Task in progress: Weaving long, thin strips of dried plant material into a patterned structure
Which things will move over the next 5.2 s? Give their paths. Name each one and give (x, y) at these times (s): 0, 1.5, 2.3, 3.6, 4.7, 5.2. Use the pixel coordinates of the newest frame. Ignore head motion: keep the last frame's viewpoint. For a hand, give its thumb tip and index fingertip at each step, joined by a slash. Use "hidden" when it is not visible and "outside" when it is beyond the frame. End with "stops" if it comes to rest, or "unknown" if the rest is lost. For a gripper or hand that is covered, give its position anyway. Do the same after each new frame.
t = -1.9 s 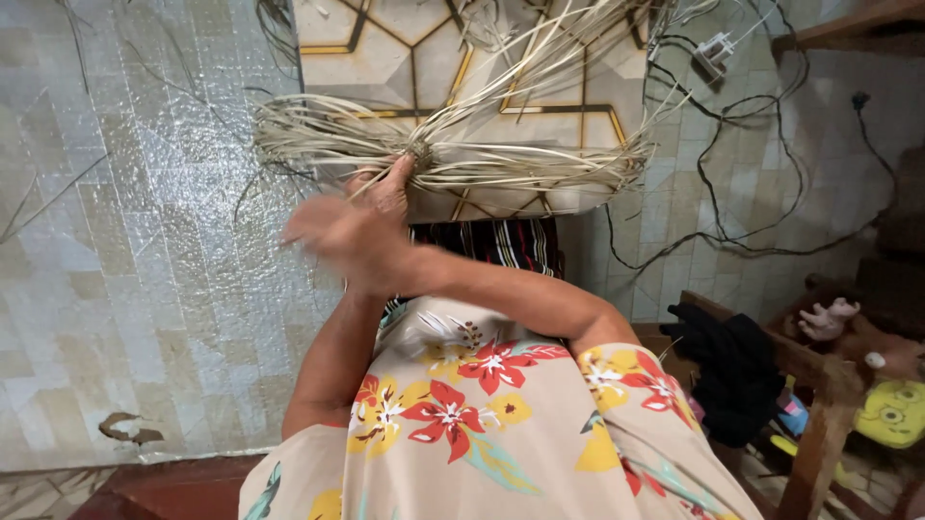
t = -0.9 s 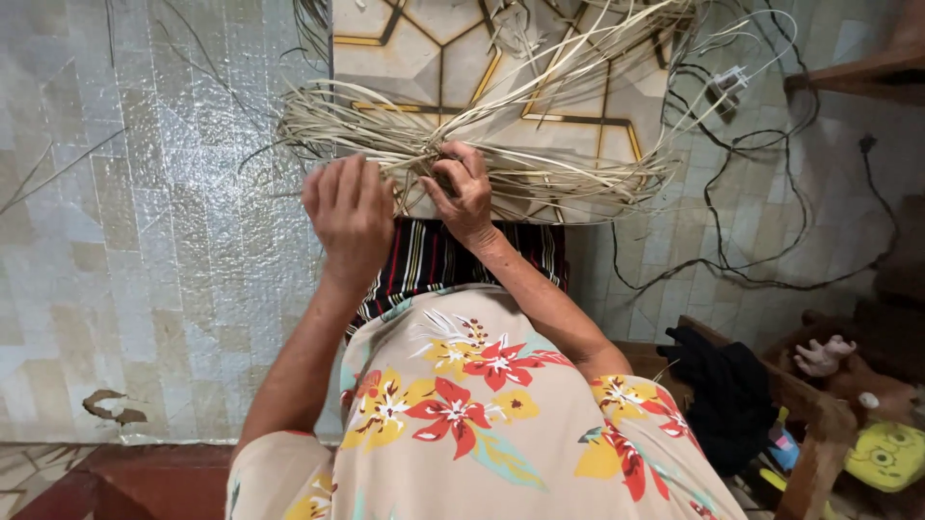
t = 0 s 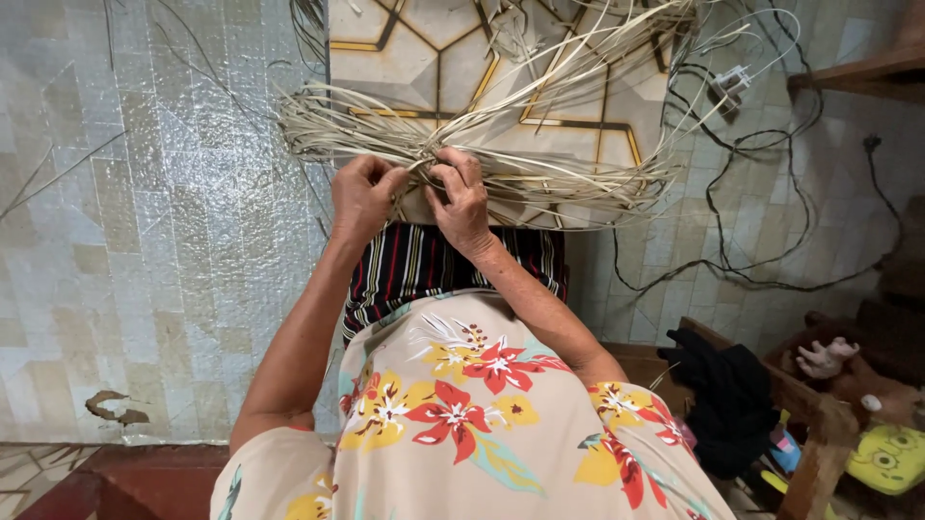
left hand: (408, 171)/(394, 175) (404, 179)/(397, 180) (401, 173)/(400, 165) (412, 172)/(413, 174) stops
right hand: (421, 181)/(429, 173) (420, 180)/(410, 170) (427, 178)/(408, 170) (412, 202)/(415, 202) (440, 196)/(444, 192) (420, 170)/(411, 161)

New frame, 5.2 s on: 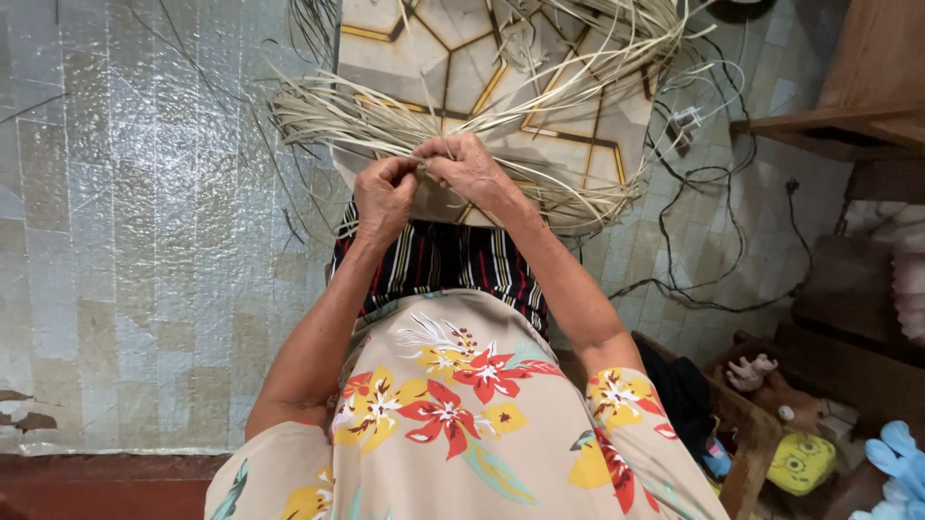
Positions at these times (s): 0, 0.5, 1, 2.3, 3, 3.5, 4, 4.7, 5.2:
right hand: (426, 163)/(417, 153) (415, 163)/(412, 151) (414, 151)/(415, 151) (432, 198)/(437, 192) (450, 188)/(446, 186) (435, 195)/(431, 189) (430, 172)/(414, 141) (421, 174)/(414, 160) (424, 204)/(426, 197)

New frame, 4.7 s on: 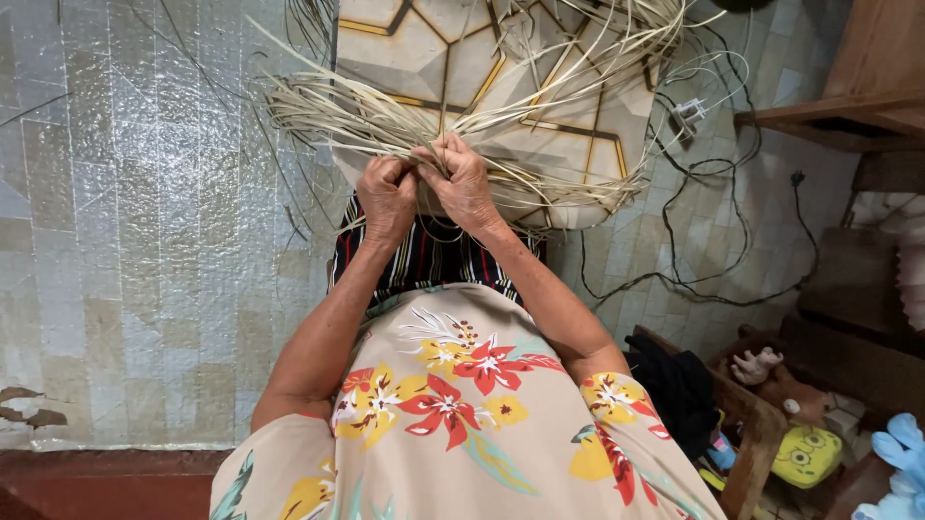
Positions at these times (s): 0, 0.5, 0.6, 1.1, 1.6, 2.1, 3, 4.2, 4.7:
right hand: (420, 168)/(413, 153) (423, 198)/(425, 191) (421, 199)/(426, 191) (437, 182)/(440, 174) (438, 183)/(443, 183) (438, 177)/(431, 175) (428, 186)/(429, 183) (432, 188)/(437, 185) (419, 173)/(422, 168)

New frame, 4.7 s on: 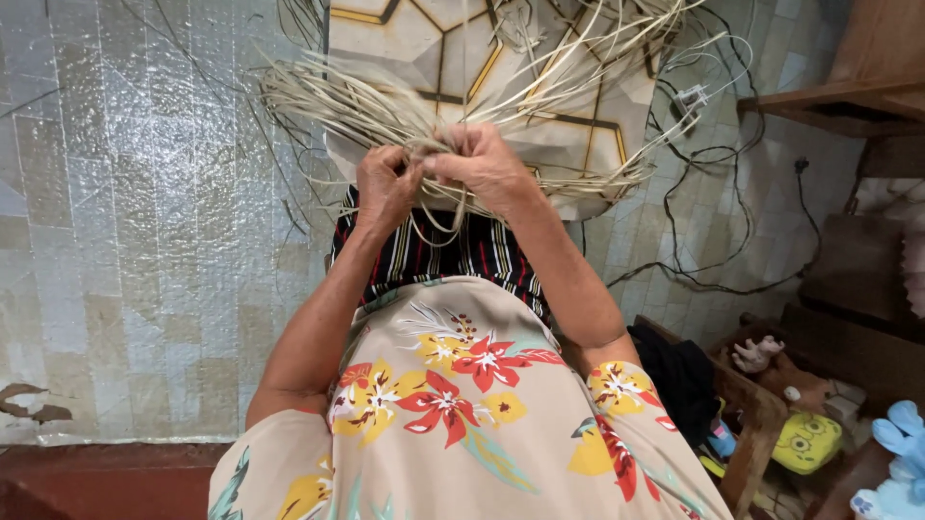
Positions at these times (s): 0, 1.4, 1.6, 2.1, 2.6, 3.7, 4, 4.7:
left hand: (421, 166)/(413, 174) (426, 164)/(421, 160) (424, 165)/(423, 159) (423, 163)/(424, 152) (356, 94)/(369, 83) (428, 161)/(411, 163) (426, 161)/(414, 164) (422, 155)/(417, 166)
right hand: (413, 170)/(417, 165) (488, 183)/(492, 177) (609, 171)/(619, 165) (423, 227)/(432, 191) (441, 194)/(434, 185) (444, 188)/(435, 181) (435, 160)/(429, 159) (420, 151)/(421, 150)

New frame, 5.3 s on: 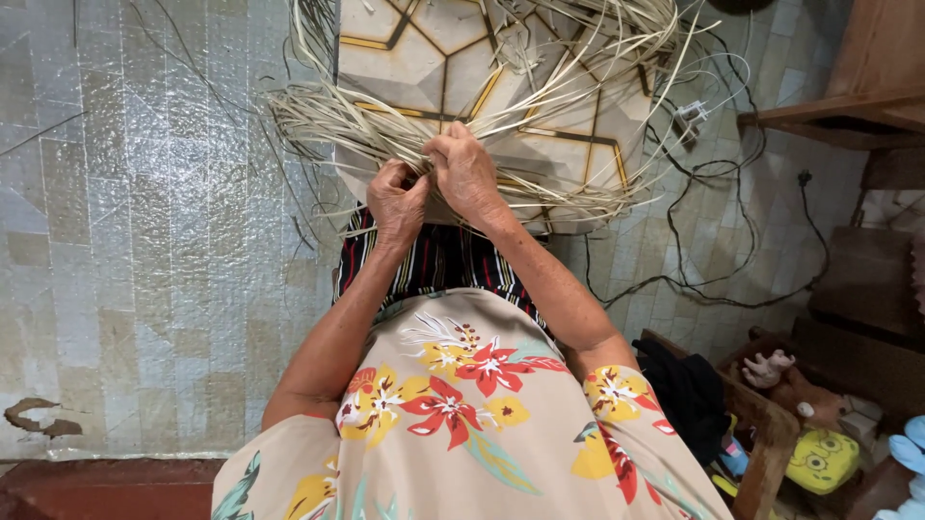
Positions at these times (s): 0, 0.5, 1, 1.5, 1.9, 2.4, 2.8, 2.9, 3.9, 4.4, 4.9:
right hand: (431, 155)/(427, 157) (423, 160)/(424, 152) (425, 157)/(424, 151) (426, 156)/(426, 150) (430, 157)/(427, 155) (427, 172)/(425, 165) (424, 171)/(425, 163) (424, 170)/(427, 163) (434, 169)/(435, 171) (424, 154)/(428, 155) (406, 123)/(408, 125)

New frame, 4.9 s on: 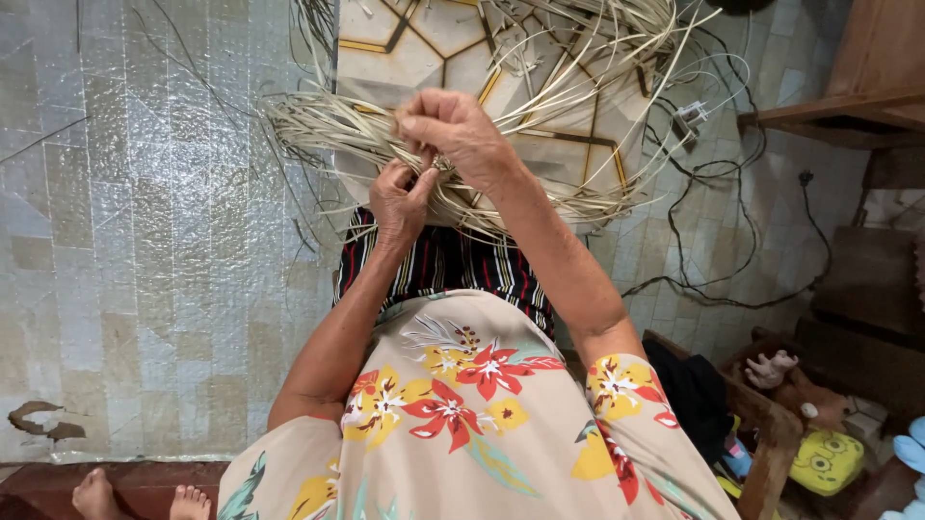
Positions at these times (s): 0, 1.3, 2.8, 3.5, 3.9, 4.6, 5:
left hand: (437, 169)/(427, 176) (430, 172)/(422, 174) (426, 166)/(416, 174) (428, 178)/(395, 182) (413, 186)/(400, 183) (412, 196)/(411, 187) (414, 197)/(413, 188)
right hand: (403, 126)/(405, 128) (473, 157)/(469, 143) (341, 264)/(333, 263) (418, 194)/(438, 194) (421, 193)/(438, 192) (426, 207)/(429, 208) (424, 210)/(423, 204)

